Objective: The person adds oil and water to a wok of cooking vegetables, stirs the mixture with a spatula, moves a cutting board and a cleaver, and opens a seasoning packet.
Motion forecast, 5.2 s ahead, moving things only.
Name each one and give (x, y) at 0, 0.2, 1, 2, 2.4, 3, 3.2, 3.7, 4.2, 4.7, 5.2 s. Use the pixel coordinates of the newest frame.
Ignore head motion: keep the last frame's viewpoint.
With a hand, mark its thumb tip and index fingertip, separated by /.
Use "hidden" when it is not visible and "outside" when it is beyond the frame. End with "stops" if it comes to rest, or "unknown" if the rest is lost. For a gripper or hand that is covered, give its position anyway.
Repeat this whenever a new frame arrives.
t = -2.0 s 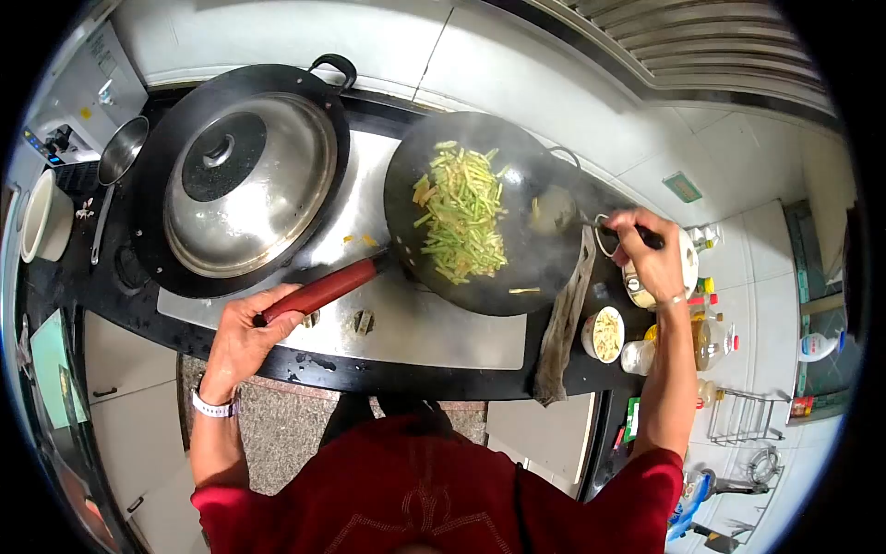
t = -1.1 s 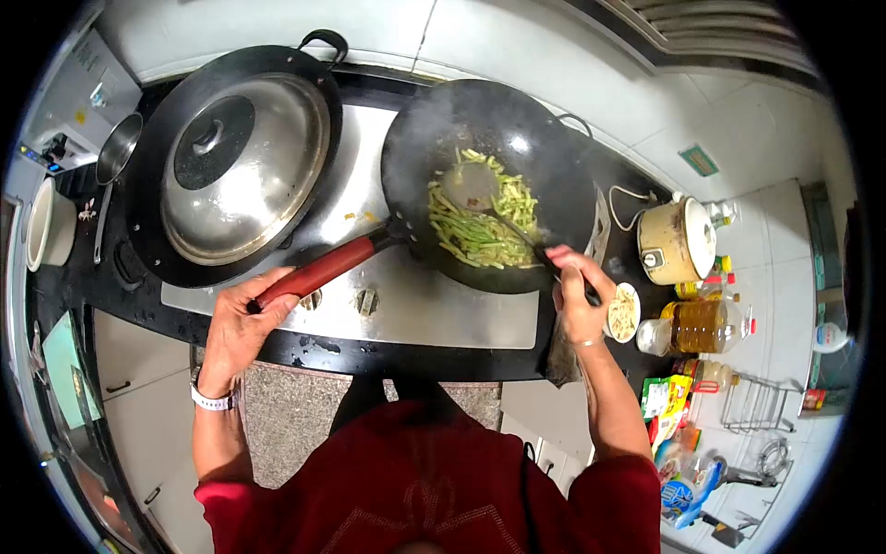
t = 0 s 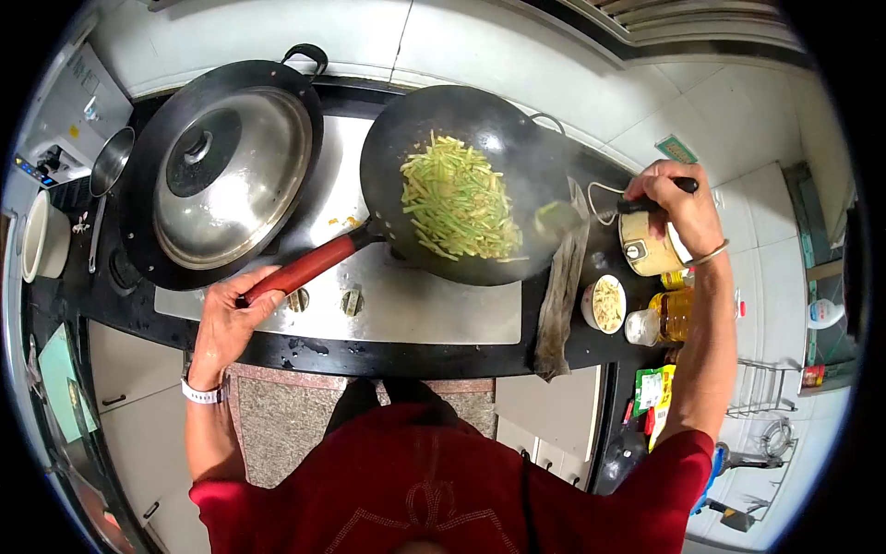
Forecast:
metal spatula with black handle: (602, 211) (535, 225) (494, 206) (577, 225) (506, 137) (487, 219) (531, 245) (536, 256) (474, 186) (538, 227) (561, 244)
left hand: (280, 296)/(280, 272) (280, 297)/(279, 272) (280, 298)/(278, 272) (280, 298)/(279, 272) (280, 299)/(278, 273) (282, 297)/(280, 271) (280, 297)/(279, 272) (280, 295)/(281, 271) (283, 298)/(282, 273) (308, 306)/(291, 266) (334, 356)/(321, 325)
right hand: (648, 182)/(638, 195) (604, 178)/(593, 191) (556, 219)/(543, 222) (627, 193)/(612, 203) (540, 145)/(533, 146) (543, 244)/(532, 243) (593, 261)/(579, 261) (598, 278)/(586, 280) (546, 188)/(530, 190) (598, 239)/(584, 242) (621, 185)/(612, 207)

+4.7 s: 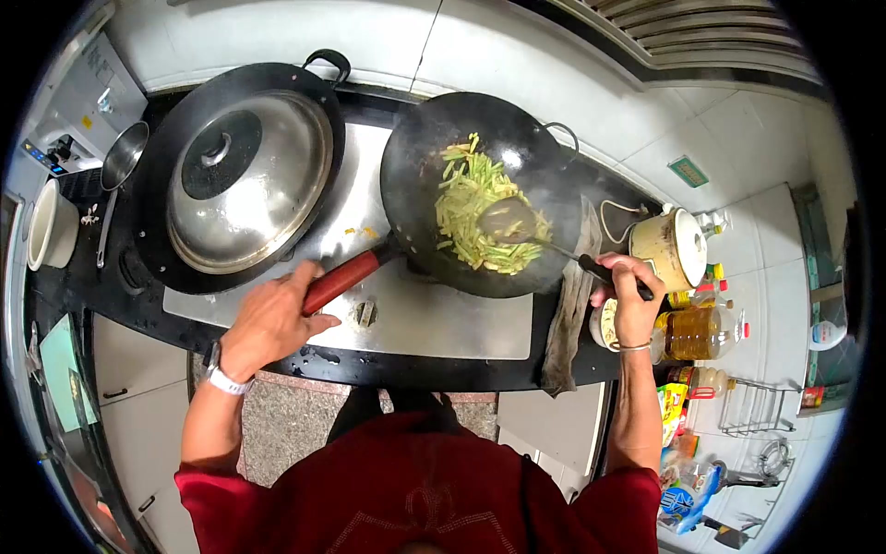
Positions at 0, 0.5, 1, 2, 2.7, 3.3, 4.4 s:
metal spatula with black handle: (556, 249) (580, 269) (588, 241) (526, 269) (559, 257) (502, 208) (543, 231)
left hand: (326, 318)/(311, 277) (351, 370)/(339, 338) (351, 369)/(336, 338) (347, 365)/(341, 332) stops
right hand: (613, 264)/(600, 266) (641, 214)/(630, 235) (633, 215)/(622, 229) (591, 292)/(578, 293) (619, 261)/(607, 264) (543, 243)/(535, 239) (614, 194)/(601, 206)

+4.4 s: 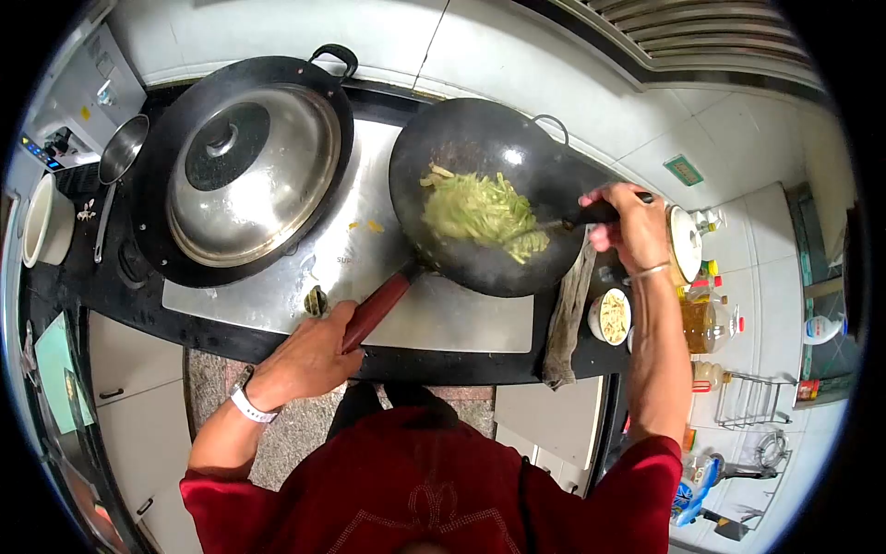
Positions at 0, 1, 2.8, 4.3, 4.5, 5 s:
metal spatula with black handle: (551, 224) (538, 244) hidden (529, 219) (559, 272) (565, 249)
small steel saucepan: (123, 150) (123, 150) hidden (61, 155) (71, 129) (280, 78)
right hand: (619, 189)/(606, 201) (599, 267)/(586, 266) unknown

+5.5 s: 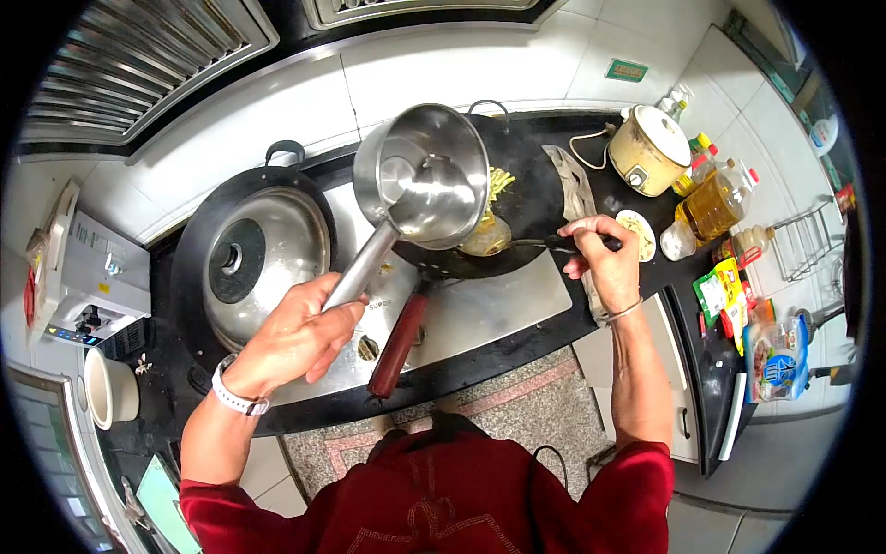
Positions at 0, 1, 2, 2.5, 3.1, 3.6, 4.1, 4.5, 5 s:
metal spatula with black handle: (532, 242) (542, 240) (474, 138) (456, 149) (483, 151) (492, 176) (529, 223) (463, 188) (489, 190)
small steel saucepan: (424, 179) (472, 161) (366, 130) (366, 137) (362, 142) (380, 147) (354, 140) (348, 144) (358, 147)
left hand: (360, 310)/(364, 310) (410, 277)/(397, 276) (314, 271)/(325, 268) (312, 282)/(323, 280) (310, 288)/(320, 285) (324, 284)/(332, 284) (305, 275)/(314, 270) (292, 281)/(302, 279) (308, 275)/(315, 270)
right hand: (581, 229)/(569, 235) (578, 236)/(568, 239) (502, 145)/(495, 143) (483, 108)/(477, 118) (496, 118)/(497, 130) (536, 146)/(526, 153) (579, 152)/(577, 176) (517, 151)/(510, 165) (544, 170)/(534, 177)

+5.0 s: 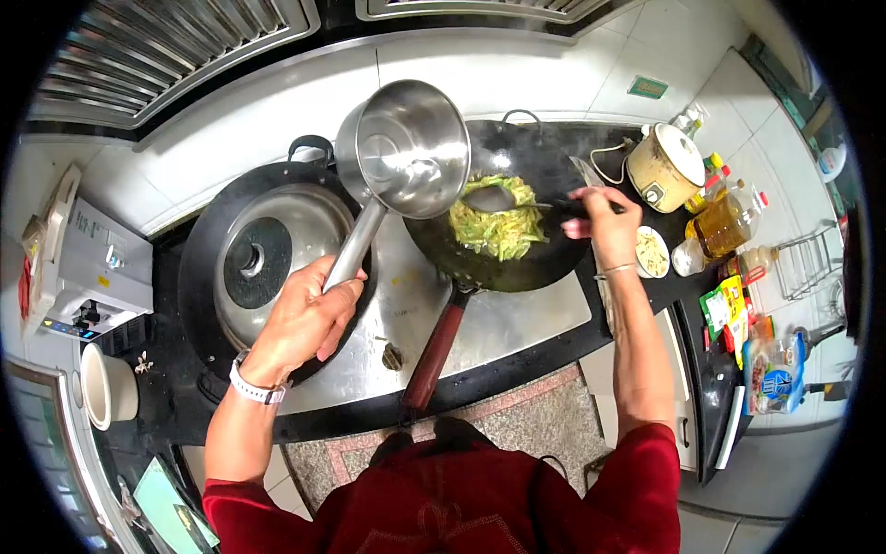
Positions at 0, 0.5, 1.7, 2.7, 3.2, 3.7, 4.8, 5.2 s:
metal spatula with black handle: (534, 205) (557, 235) (557, 228) (465, 252) (444, 265) (506, 246) (536, 242) (546, 238)
small steel saucepan: (404, 150) (441, 157) (260, 154) (158, 283) stops
left hand: (358, 288)/(363, 282) (394, 273)/(387, 268) (227, 335)/(246, 326) (149, 344)/(159, 346) (136, 358)/(141, 357) (392, 428)/(395, 407) (436, 357)/(428, 339) (438, 359)/(431, 339)
right hand: (590, 191)/(578, 196) (615, 240)/(602, 241) (615, 222)/(609, 220) (499, 306)/(495, 290) (476, 296)/(473, 279) (585, 258)/(584, 245) (604, 246)/(602, 231) (614, 242)/(613, 228)

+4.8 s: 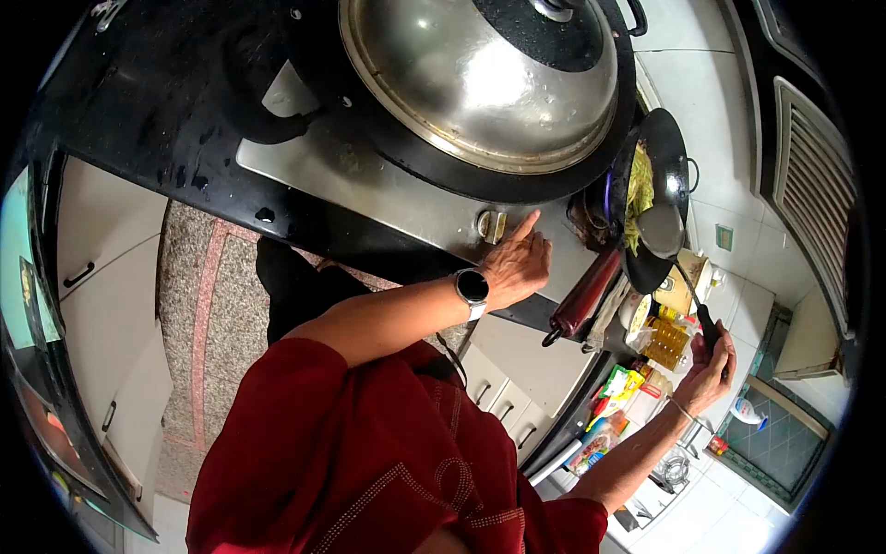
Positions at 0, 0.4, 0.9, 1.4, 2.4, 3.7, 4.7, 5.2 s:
black wok with red handle: (653, 201) (653, 201) (653, 201) (669, 212) (696, 230) (662, 243) stops
metal spatula with black handle: (687, 281) (688, 284) (686, 296) (677, 299) (702, 295) (728, 360) (118, 131) (151, 100)
left hand: (531, 264)/(538, 241) (530, 266)/(539, 242) (543, 274)/(560, 260) (610, 304)/(593, 315) (617, 285)/(591, 301) (199, 333)/(211, 299) (58, 407)/(41, 404) (57, 383)/(45, 375)
right hand: (726, 341)/(723, 328) (726, 343)/(724, 331) (733, 342)/(725, 339) (709, 342)/(702, 335) (718, 315)/(713, 310) (721, 510)/(742, 481) (168, 264)/(153, 265) (176, 219)/(157, 202)

